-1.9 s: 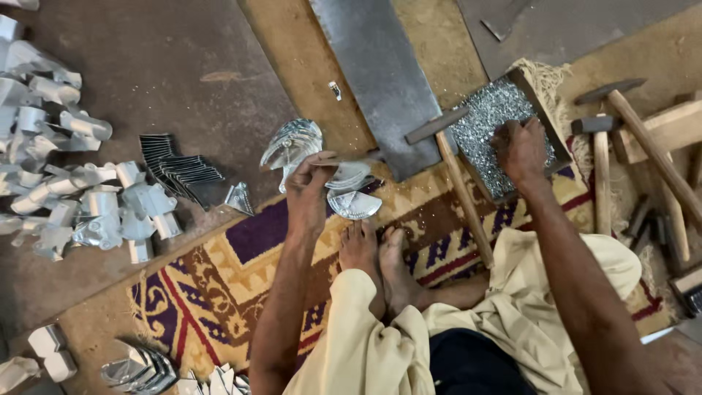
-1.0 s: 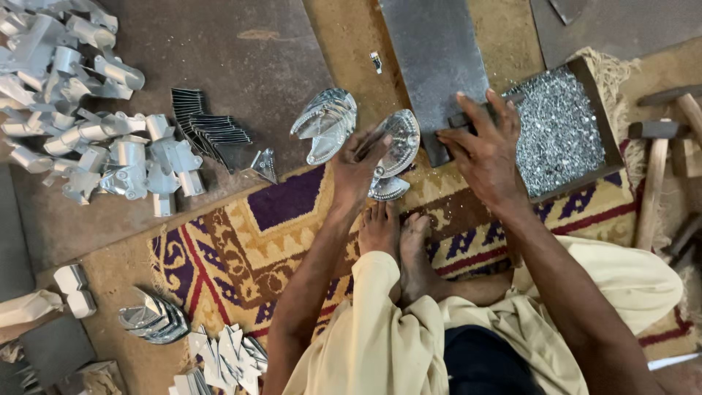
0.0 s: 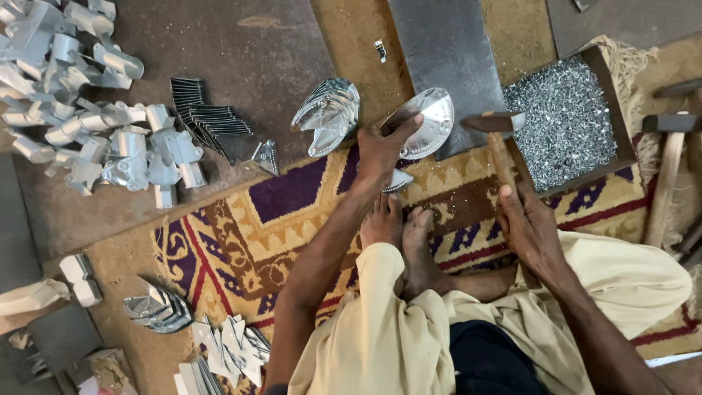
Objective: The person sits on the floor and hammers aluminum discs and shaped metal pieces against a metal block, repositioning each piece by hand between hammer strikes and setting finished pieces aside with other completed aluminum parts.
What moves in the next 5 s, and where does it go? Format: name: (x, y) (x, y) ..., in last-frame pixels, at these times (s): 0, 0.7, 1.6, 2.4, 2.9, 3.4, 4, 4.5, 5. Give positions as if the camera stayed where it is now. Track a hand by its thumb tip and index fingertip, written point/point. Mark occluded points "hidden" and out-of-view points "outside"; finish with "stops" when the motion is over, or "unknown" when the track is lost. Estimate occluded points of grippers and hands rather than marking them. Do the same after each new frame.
wooden-handled hammer: (501, 162) (496, 159) (495, 147) (495, 147) (495, 147) (511, 167) (493, 175) (589, 204) (477, 156)
embossed aluminum corner piece: (424, 124) (426, 121) (400, 133) (409, 158) (411, 163) (432, 156) (432, 154) (433, 150) (377, 145)
left hand: (419, 122)/(410, 112) (419, 117)/(409, 115) (376, 128)/(379, 136) (390, 138)/(390, 144) (392, 144)/(390, 150) (410, 138)/(410, 147) (412, 138)/(409, 147) (415, 134)/(412, 143) (352, 131)/(356, 126)
right hand: (505, 189)/(501, 208) (490, 198)/(495, 206) (542, 127)/(541, 128) (524, 144)/(569, 112) (466, 165)/(510, 125) (512, 199)/(508, 217) (501, 212)/(505, 214) (591, 221)/(546, 222) (487, 180)/(484, 207)

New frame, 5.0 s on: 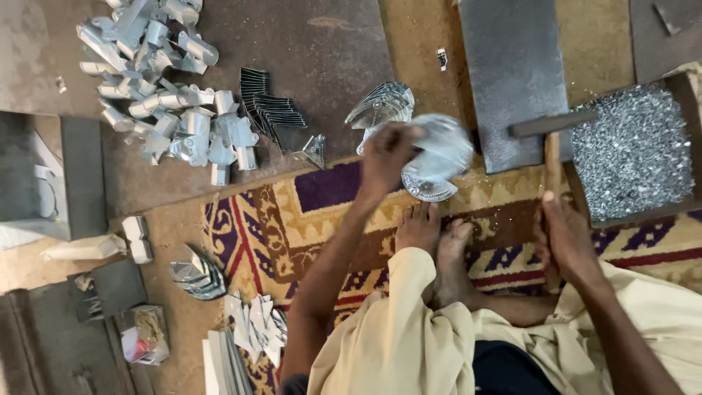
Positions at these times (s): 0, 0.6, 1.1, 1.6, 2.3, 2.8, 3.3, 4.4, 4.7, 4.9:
wooden-handled hammer: (553, 170) (548, 173) (548, 173) (548, 173) (548, 173) (589, 189) (577, 205) (562, 198) (551, 187) (548, 189)
embossed aluminum corner piece: (437, 149) (378, 128) stops
embossed aluminum corner piece: hidden (424, 187) (426, 187) (426, 179) (429, 180) (478, 168) (483, 164) (480, 160) (469, 158) (443, 168)
left hand: (416, 133)/(419, 128) (396, 148)/(373, 122) (430, 206)/(425, 170) (407, 187)/(411, 180) (413, 174)/(411, 155) (467, 154)/(461, 161) (473, 153)/(464, 158) (473, 149)/(462, 151) (452, 166)/(446, 149) (431, 150)/(428, 143)
right hand: (549, 198)/(541, 226) (599, 186)/(604, 186) (615, 201)/(620, 198) (509, 161)/(516, 155) (539, 220)/(575, 200) (570, 220)/(567, 240) (570, 239)/(557, 257) (555, 230)/(558, 229) (550, 207)/(535, 220) (660, 159)/(668, 142)

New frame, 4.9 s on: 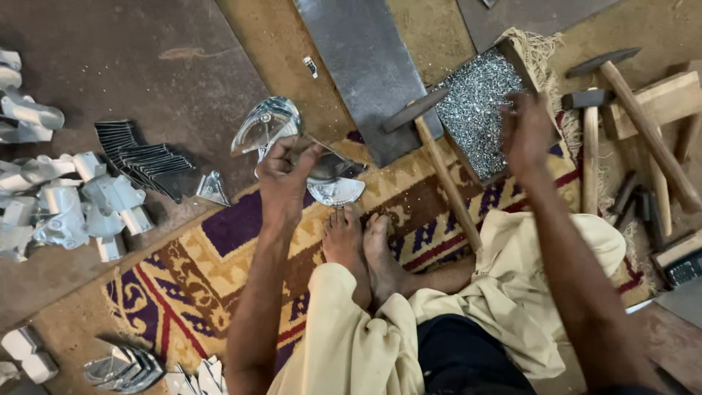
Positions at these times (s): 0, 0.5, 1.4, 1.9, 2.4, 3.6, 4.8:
wooden-handled hammer: (434, 156) (434, 156) (434, 156) (442, 167) (423, 170) (426, 155) (426, 155)
embossed aluminum corner piece: (329, 161) (322, 160) (347, 144) (363, 140) (367, 140) (325, 151) (338, 178)
left hand: (316, 147)/(313, 141) (314, 157)/(312, 148) (337, 150)/(331, 140) (354, 141)/(349, 135) (360, 138)/(353, 139) (298, 149)/(308, 148) (314, 161)/(319, 162)
right hand: (507, 104)/(508, 88) (503, 126)/(511, 121) (424, 179)/(455, 151) (447, 192)/(449, 211) (432, 200)/(443, 209) (464, 128)/(451, 132) (427, 147)/(432, 136)

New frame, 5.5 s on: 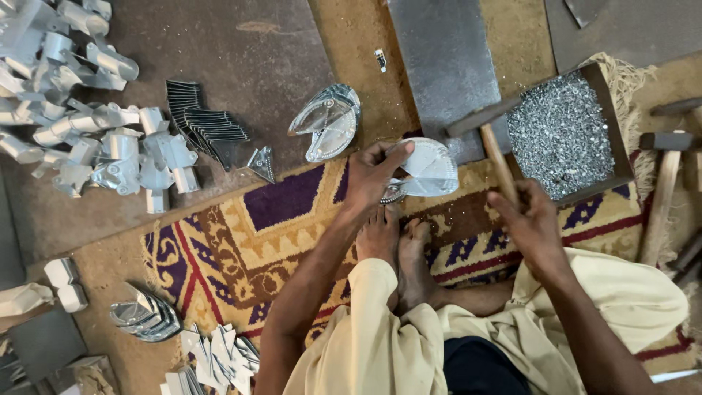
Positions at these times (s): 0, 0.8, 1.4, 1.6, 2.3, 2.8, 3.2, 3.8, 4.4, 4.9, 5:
wooden-handled hammer: (499, 162) (516, 199) (535, 175) (605, 244) (470, 159) (471, 151) (471, 151) (471, 151) (499, 152) (508, 173) (517, 181)
embossed aluminum corner piece: (424, 169) (436, 157) (436, 154) (436, 154) (329, 116) stops
embossed aluminum corner piece: hidden hidden hidden hidden (377, 181) (381, 183) (385, 184) (378, 165) (422, 157) (430, 151) (429, 151)
left hand: (407, 147)/(406, 153) (417, 141)/(415, 149) (420, 139)/(417, 148) (420, 138)/(418, 146) (322, 115)/(285, 97) (382, 195)/(371, 164) (379, 196)/(379, 173) (354, 156)/(354, 152) (414, 146)/(414, 152) (421, 142)/(419, 146) (421, 142)/(419, 145)
right hand: (494, 195)/(507, 194) (509, 215)/(504, 216) (540, 219)/(528, 236) (526, 227)/(516, 225) (512, 168)/(506, 195) (541, 177)/(549, 177) (550, 177)/(585, 161) (467, 145)/(500, 101) (495, 188)/(505, 192) (515, 213)/(506, 229) (520, 214)/(508, 226)

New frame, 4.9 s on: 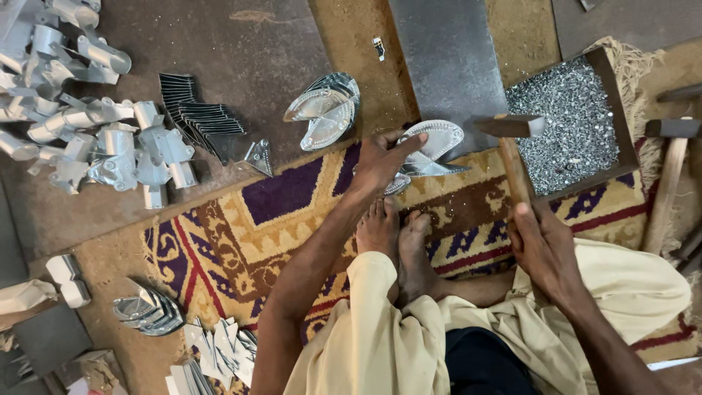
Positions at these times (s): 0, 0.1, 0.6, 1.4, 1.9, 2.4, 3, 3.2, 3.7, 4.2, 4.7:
wooden-handled hammer: (514, 170) (525, 180) (510, 174) (491, 143) (498, 158) (498, 158) (498, 158) (498, 158) (509, 170) (485, 170) (488, 170)
embossed aluminum corner piece: (432, 147) (432, 147) (430, 142) (412, 147) (380, 135) (377, 136) (402, 142) (412, 142) (422, 136) (425, 134) (431, 134)
left hand: (423, 138)/(422, 141) (423, 137)/(421, 140) (424, 135)/(413, 136) (395, 153)/(394, 131) (381, 135)/(368, 121) (377, 134)/(371, 129) (397, 134)/(393, 129) (403, 139)/(401, 135) (419, 133)/(413, 124) (423, 129)/(417, 122) (424, 126)/(418, 125)
right hand: (521, 210)/(511, 226) (527, 212)/(514, 223) (491, 218)/(503, 226) (488, 174)/(478, 185) (564, 134)/(563, 133) (572, 146)/(614, 127) (446, 154)/(491, 100) (498, 173)/(540, 152) (512, 198)/(505, 212) (493, 199)/(492, 213) (496, 206)/(495, 213)

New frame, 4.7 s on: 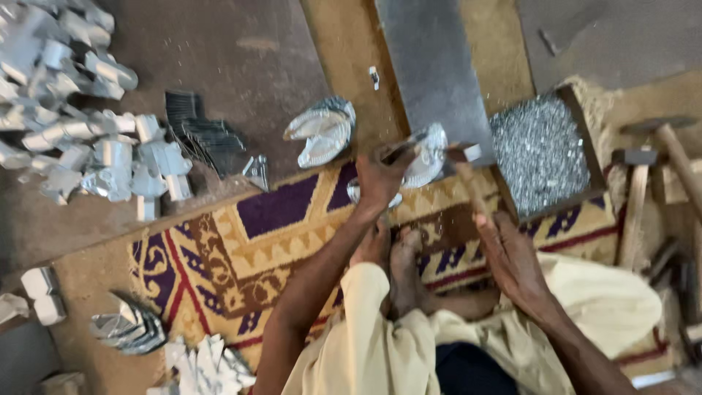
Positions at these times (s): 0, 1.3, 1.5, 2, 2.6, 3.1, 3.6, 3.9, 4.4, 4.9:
wooden-handled hammer: (474, 191) (477, 178) (479, 167) (482, 176) (482, 176) (482, 176) (496, 190) (502, 210) (490, 183) (485, 188)
embossed aluminum corner piece: (421, 156) (411, 149) (385, 144) (394, 171) (395, 179) (406, 178) (419, 167) stops
left hand: (415, 148)/(409, 148) (395, 167)/(391, 144) (378, 141)/(374, 140) (375, 150)/(378, 153) (378, 161)/(378, 166) (389, 161)/(388, 168) (402, 150)/(401, 159) (403, 150)/(402, 158) (405, 148)/(404, 156) (406, 147)/(405, 153)
right hand: (482, 224)/(481, 231) (466, 212)/(460, 205) (486, 184)/(474, 198) (541, 167)/(544, 164) (498, 168)/(527, 135) (470, 184)/(506, 163) (497, 216)/(494, 233) (496, 225)/(495, 227) (488, 224)/(497, 236) (489, 223)/(493, 224)

